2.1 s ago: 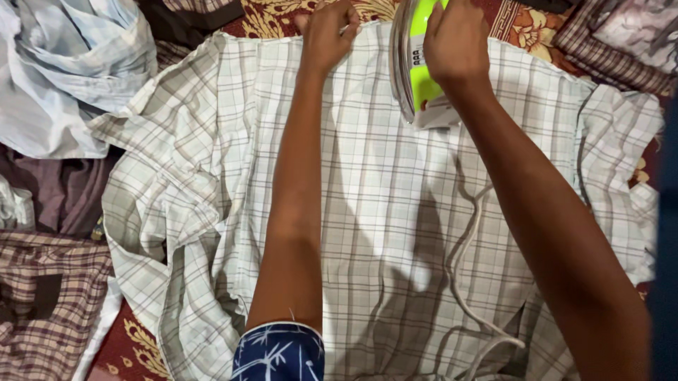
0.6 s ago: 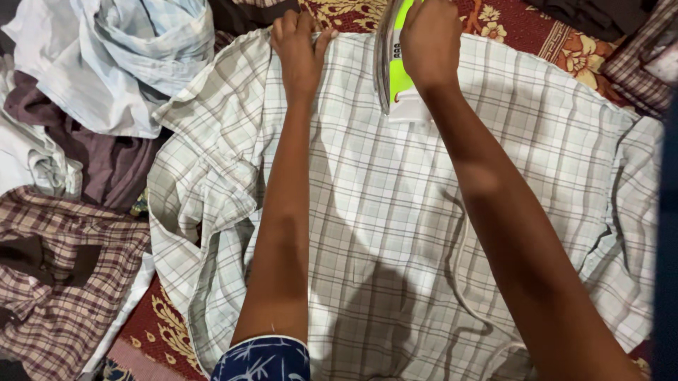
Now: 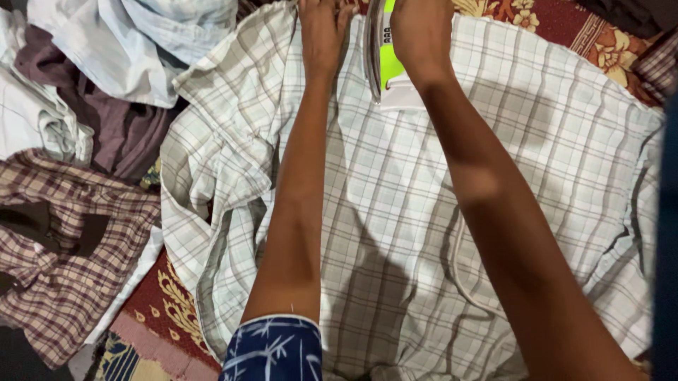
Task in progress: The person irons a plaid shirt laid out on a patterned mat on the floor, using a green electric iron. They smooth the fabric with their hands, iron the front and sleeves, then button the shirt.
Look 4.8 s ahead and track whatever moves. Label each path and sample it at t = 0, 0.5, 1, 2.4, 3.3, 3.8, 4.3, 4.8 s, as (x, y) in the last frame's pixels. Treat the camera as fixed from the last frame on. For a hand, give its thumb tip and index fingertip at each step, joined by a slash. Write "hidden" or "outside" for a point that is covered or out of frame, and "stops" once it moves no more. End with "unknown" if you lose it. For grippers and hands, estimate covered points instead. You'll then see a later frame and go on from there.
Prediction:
green and white electric iron: (395, 51) (428, 72) (409, 62) (385, 61) (342, 117) (326, 160) (454, 191) (412, 197)
white plaid long-sleeved shirt: (413, 196) (413, 196) (413, 196) (413, 196) (413, 196) (413, 196) (413, 196) (420, 215)
left hand: (353, 7)/(340, 7) (349, 9)/(335, 1) (361, 24)/(350, 15) (304, 35)/(300, 23) (306, 46)/(307, 33) (288, 163)/(280, 144) (284, 190)/(269, 175) (234, 199)/(229, 185)
right hand: outside/(407, 3) (434, 39)/(477, 8) (417, 32)/outside (388, 28)/outside (345, 86)/(370, 70) (322, 132)/(345, 116) (470, 162)/(509, 147) (419, 178)/(458, 161)

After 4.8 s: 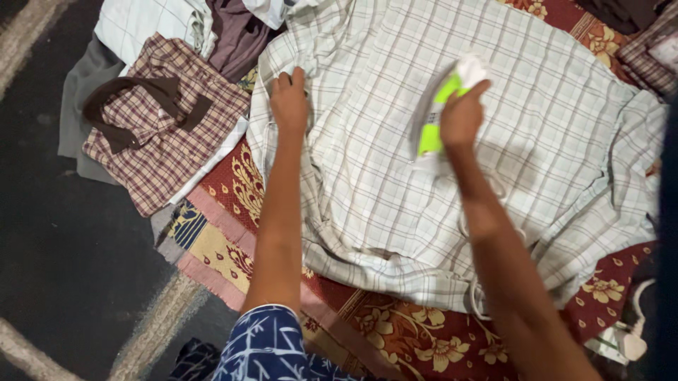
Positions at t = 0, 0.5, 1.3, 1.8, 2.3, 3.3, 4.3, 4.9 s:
green and white electric iron: (445, 112) (338, 99) (443, 167) (535, 208) (476, 177) (370, 169) (310, 173) (201, 206)
white plaid long-sleeved shirt: (445, 143) (434, 145) (449, 161) stops
left hand: (299, 90)/(300, 75) (284, 82)/(282, 78) (381, 183)/(382, 159) (407, 192)/(395, 166) (397, 172)/(389, 146) (368, 160)/(356, 169) (296, 232)/(295, 216) (202, 255)/(181, 237)
right hand: (455, 94)/(490, 82) (332, 76)/(352, 72) (451, 156)/(478, 149) (556, 190)/(587, 192) (486, 168)/(525, 160) (367, 163)/(385, 158) (337, 357)/(318, 323) (328, 296)/(324, 273)

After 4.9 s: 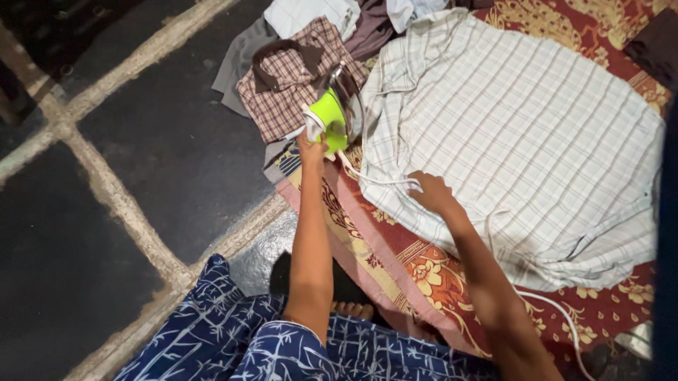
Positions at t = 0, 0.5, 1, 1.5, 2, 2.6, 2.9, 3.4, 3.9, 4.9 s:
green and white electric iron: (334, 112) (325, 112) (324, 122) stops
white plaid long-sleeved shirt: (511, 148) (511, 148) (511, 148) (511, 148) (511, 148) (524, 150) (540, 164) (549, 161) (551, 163) (556, 155)
left hand: (327, 142)/(321, 123) (328, 130)/(290, 114) (319, 128)/(296, 116) (366, 136)/(358, 123) (395, 164)/(400, 160) (427, 167)/(428, 167) (499, 213)/(504, 197) (501, 235)/(515, 240) (490, 227)/(500, 233) (502, 187)/(516, 189)
right hand: (411, 193)/(411, 179) (355, 204)/(356, 199) (373, 177)/(380, 175) (408, 149)/(412, 149) (426, 151)/(424, 150) (457, 157)/(452, 159) (490, 141)/(480, 147) (495, 173)/(501, 146) (540, 130)/(557, 108) (544, 174)/(555, 151)

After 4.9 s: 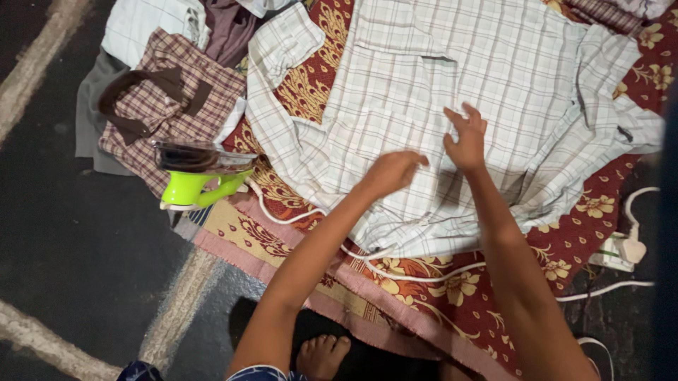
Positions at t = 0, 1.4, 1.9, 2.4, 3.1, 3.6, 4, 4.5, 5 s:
white plaid long-sleeved shirt: (450, 111) (443, 117) (443, 120) (440, 119) (440, 119) (459, 130) (462, 127) (481, 144) (481, 144)
left hand: (410, 168)/(424, 164) (398, 45)/(392, 31) (400, 52)/(398, 41) (395, 55)/(391, 39) (422, 194)/(410, 160) (429, 246)/(427, 229) (440, 255)/(434, 248) (374, 180)/(358, 150) (406, 190)/(392, 162)
right hand: (447, 134)/(447, 108) (451, 12)/(448, 8) (475, 3)/outside (423, 64)/(437, 40) (420, 174)/(443, 155) (431, 202)/(453, 189) (438, 208)/(451, 192) (401, 220)/(400, 171) (409, 230)/(407, 187)

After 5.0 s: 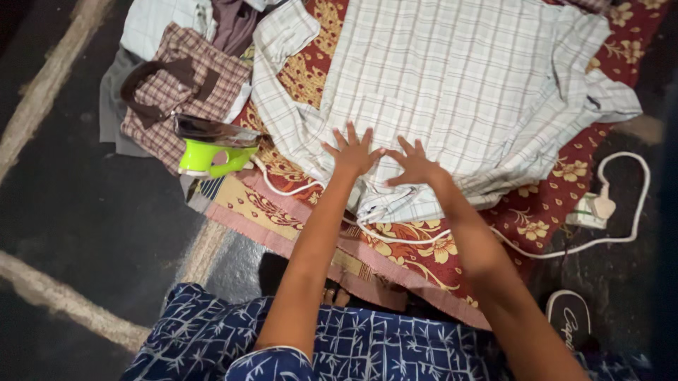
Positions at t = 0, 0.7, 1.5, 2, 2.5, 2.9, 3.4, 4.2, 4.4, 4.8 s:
white plaid long-sleeved shirt: (440, 95) (440, 95) (428, 112) (433, 108) (439, 110) (441, 118) (439, 117) (428, 115) (428, 112) (432, 111)
left hand: (383, 152)/(370, 130) (480, 174)/(473, 164) (434, 159)/(429, 161) (465, 170)/(460, 183) (423, 146)/(418, 149) (461, 177)/(459, 163) (454, 159)/(441, 169) (398, 170)/(391, 165) (397, 184)/(390, 170) (419, 156)/(402, 144)
right hand: (388, 189)/(385, 151) (531, 155)/(536, 147) (531, 138)/(538, 118) (515, 153)/(530, 141) (523, 165)/(539, 155) (463, 143)/(459, 129) (486, 141)/(473, 136) (449, 167)/(452, 134) stops

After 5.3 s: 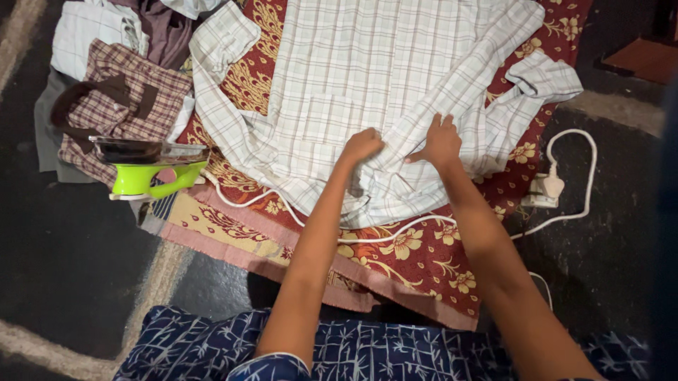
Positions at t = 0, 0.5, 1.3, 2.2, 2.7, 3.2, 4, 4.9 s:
white plaid long-sleeved shirt: (376, 106) (373, 94) (375, 98) (383, 92) stops
left hand: (383, 146)/(377, 147) (413, 124)/(404, 113) (403, 105)/(393, 98) (394, 95)/(399, 83) (392, 97)/(394, 87) (390, 98)/(392, 77) (389, 100)/(394, 81) (380, 57)/(380, 55)
right hand: (408, 165)/(441, 114) (408, 165)/(438, 108) (405, 164)/(414, 111) (467, 46)/(455, 41) (417, 17)/(414, 16) (394, 72)/(392, 31) (405, 21)/outside (399, 6)/outside

